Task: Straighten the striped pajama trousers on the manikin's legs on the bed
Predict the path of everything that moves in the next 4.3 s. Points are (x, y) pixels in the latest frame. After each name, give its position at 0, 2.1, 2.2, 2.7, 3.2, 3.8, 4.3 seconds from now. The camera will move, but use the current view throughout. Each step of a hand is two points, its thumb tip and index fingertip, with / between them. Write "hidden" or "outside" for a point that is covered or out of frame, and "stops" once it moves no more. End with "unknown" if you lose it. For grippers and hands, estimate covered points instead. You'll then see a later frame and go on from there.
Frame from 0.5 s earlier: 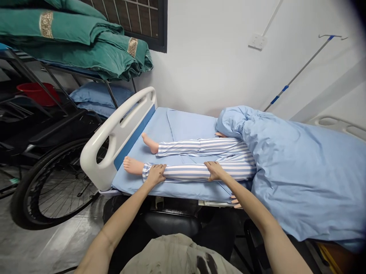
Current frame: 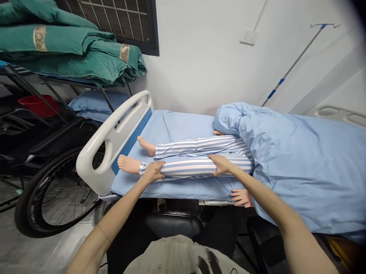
left hand: (163, 175)/(166, 164) (162, 181)/(163, 170) (163, 184)/(161, 176) (155, 171)/(158, 168) (160, 169)/(162, 165) (152, 161)/(154, 158) (150, 165)/(150, 162)
right hand: (214, 174)/(207, 157) (210, 177)/(203, 163) (213, 178)/(203, 163) (216, 176)/(206, 161) (220, 174)/(209, 157) (217, 174)/(207, 157) (209, 180)/(201, 162)

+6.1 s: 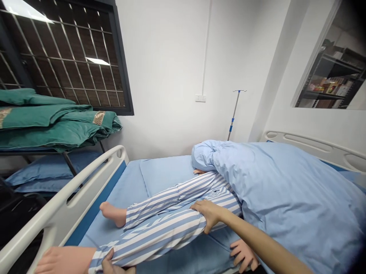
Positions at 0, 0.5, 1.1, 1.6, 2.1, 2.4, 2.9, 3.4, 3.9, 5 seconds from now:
manikin leg in striped pajama trousers: (169, 231) (175, 240) (169, 239) (174, 233) (177, 233) (173, 234) (166, 240) (167, 248) (168, 249) (169, 246)
left hand: (119, 246)/(118, 242) (116, 253)/(113, 252) (115, 255)/(116, 251) (124, 251)/(127, 246) unknown
right hand: (206, 237)/(189, 210) (202, 246)/(187, 218) (204, 240)/(191, 216) (209, 231)/(194, 208) (211, 229)/(197, 208) (209, 231)/(195, 209) (199, 244)/(189, 219) (192, 251)/(185, 224) (185, 252)/(183, 226) (181, 246)/(183, 222)

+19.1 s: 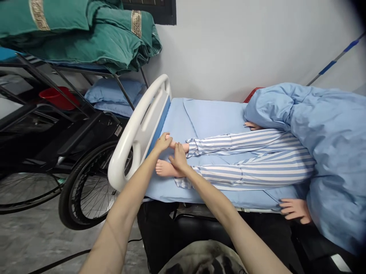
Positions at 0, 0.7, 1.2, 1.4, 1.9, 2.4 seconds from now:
left hand: (170, 138)/(169, 135) (161, 165)/(159, 159) (165, 156)/(162, 157) (160, 158)/(160, 157) stops
right hand: (171, 157)/(175, 144) (166, 172)/(162, 163) (166, 160)/(165, 165) (168, 161)/(167, 165) (163, 165)/(158, 162) (168, 169)/(169, 161)

